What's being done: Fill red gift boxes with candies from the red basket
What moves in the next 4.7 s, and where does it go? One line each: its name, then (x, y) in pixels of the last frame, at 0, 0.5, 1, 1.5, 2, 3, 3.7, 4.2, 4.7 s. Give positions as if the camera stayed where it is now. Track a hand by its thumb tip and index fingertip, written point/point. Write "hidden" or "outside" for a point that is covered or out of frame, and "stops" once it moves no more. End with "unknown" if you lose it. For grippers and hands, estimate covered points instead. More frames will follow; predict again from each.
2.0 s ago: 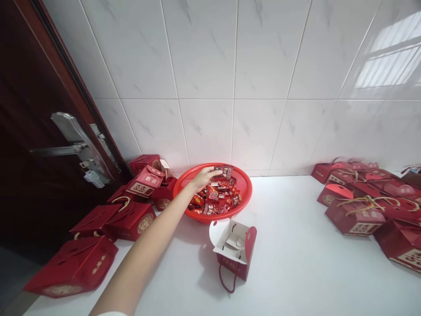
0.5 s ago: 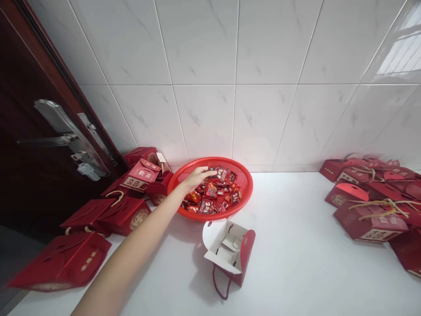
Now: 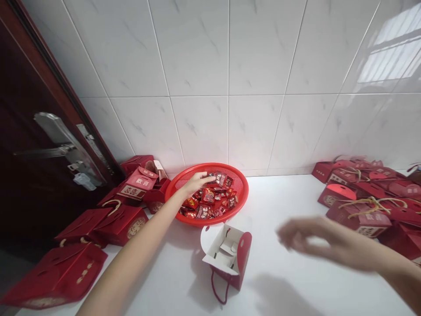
bunch of red wrapped candies: hidden (219, 175) (223, 175) (232, 175) (234, 175) (231, 174) stops
left hand: (218, 179)/(217, 178) (216, 172)/(215, 173) (224, 177)/(216, 171) (220, 220)/(230, 210) (223, 186)/(214, 189) (222, 170)/(219, 170) (222, 174)/(220, 169) (217, 189)/(222, 182) (202, 215)/(210, 212)
right hand: (274, 225)/(263, 219) (214, 174)/(215, 174) (218, 173)/(218, 176) (229, 168)/(231, 170) (230, 166)/(232, 171) (225, 172)/(229, 171) (225, 171)/(225, 171) (225, 171)/(227, 171) (226, 172)/(228, 172)

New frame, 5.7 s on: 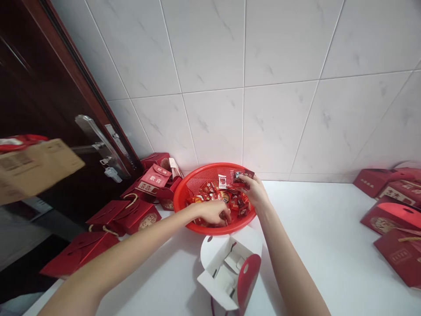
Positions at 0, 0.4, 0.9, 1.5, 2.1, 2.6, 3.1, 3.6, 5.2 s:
red gift box with red cord handles: (231, 271) (231, 271) (231, 271) (236, 276) (238, 277) (241, 269) (248, 284) stops
bunch of red wrapped candies: (241, 178) (250, 174) (237, 222) (225, 248) (231, 253) (236, 233) (240, 267) (243, 262) (241, 290)
red wrapped candy: hidden (217, 200) (229, 251) (225, 297) (225, 297) (225, 297) hidden hidden hidden
left hand: (222, 224)/(231, 228) (226, 195)/(219, 195) (220, 243)/(215, 244) (216, 279)/(211, 266) (220, 275)/(215, 263) (245, 301)/(257, 282) outside outside unknown
right hand: (237, 176)/(241, 175) (246, 167)/(249, 170) (239, 223)/(232, 216) (225, 258)/(220, 254) (232, 245)/(230, 245) (244, 226)/(237, 224) (243, 261)/(243, 264) (241, 252)/(249, 252) (248, 242)/(239, 224)

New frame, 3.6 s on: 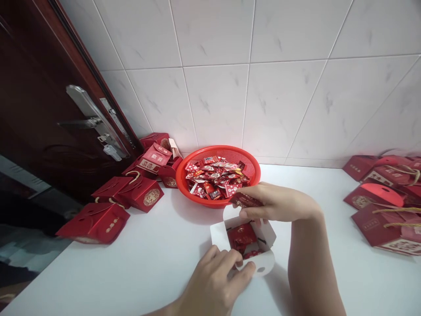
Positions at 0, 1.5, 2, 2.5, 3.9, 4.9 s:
bunch of red wrapped candies: (243, 219) (241, 238) (241, 238) (241, 238) (241, 238) hidden
right hand: (241, 215)/(247, 215) (247, 206)/(239, 194) (257, 202)/(246, 192) (261, 214)/(253, 207) (261, 265)/(252, 218) (256, 261)/(247, 231)

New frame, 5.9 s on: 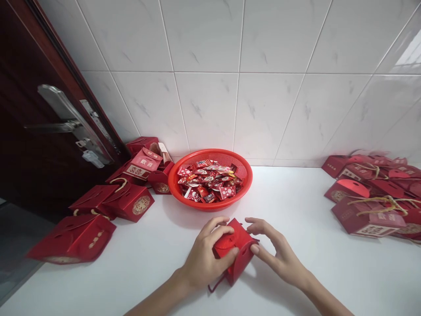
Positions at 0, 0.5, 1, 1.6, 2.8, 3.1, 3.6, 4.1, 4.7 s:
red gift box with red cord handles: (235, 251) (235, 251) (239, 244) (240, 245) (237, 246) (237, 247) (238, 251) (243, 244) (250, 231)
left hand: (233, 247)/(234, 234) (232, 247)/(235, 237) (235, 240)/(240, 229) (234, 240)/(240, 228) (217, 244)/(212, 252) (219, 248)/(214, 236) (212, 241)/(220, 228) (242, 227)/(243, 209) (241, 215)/(242, 201)
right hand: (251, 243)/(246, 234) (247, 240)/(243, 225) (251, 232)/(252, 236) (262, 227)/(264, 233) (248, 242)/(242, 241) (249, 242)/(242, 241) (251, 243)/(242, 242) (238, 224)/(235, 221) (247, 209)/(249, 200)

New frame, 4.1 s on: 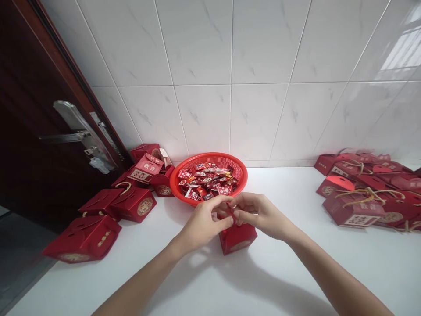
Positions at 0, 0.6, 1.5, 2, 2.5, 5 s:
red gift box with red cord handles: (237, 231) (243, 219) (237, 238) (237, 232) (244, 225) hidden
red gift box with red cord handles: (84, 239) (84, 239) (84, 239) (84, 239) (84, 239) (106, 232)
left hand: (236, 218)/(238, 203) (236, 208)/(237, 196) (243, 227)/(242, 214) (243, 225)/(242, 214) (243, 235)/(246, 210) (81, 223)/(84, 212)
right hand: (232, 214)/(230, 213) (239, 200)/(241, 194) (237, 199)/(235, 192) (239, 196)/(239, 194) (240, 208)/(241, 203) (260, 189)/(257, 186)

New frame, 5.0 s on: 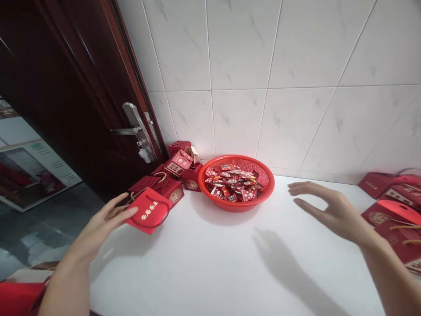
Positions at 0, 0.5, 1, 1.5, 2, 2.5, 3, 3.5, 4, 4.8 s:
red gift box with red cord handles: (149, 211) (244, 230) (264, 222) (260, 224) (260, 237) (265, 236) (263, 227) (264, 229) (247, 230) (248, 225)
left hand: (136, 199)/(136, 190) (239, 226)/(233, 192) (266, 235)/(256, 199) (263, 242)/(257, 204) (258, 234)/(258, 225) (260, 281)/(257, 267) (259, 257)/(254, 262) (258, 256)/(267, 251) (257, 220)/(252, 220) (252, 225)/(258, 212)
right hand: (294, 198)/(289, 195) (243, 201)/(238, 196) (257, 220)/(249, 201) (276, 208)/(261, 202) (274, 209)/(259, 206) (260, 213)/(252, 213) (269, 223)/(262, 225) (267, 240)/(267, 248) (259, 255)/(245, 216) (255, 249)/(242, 214)

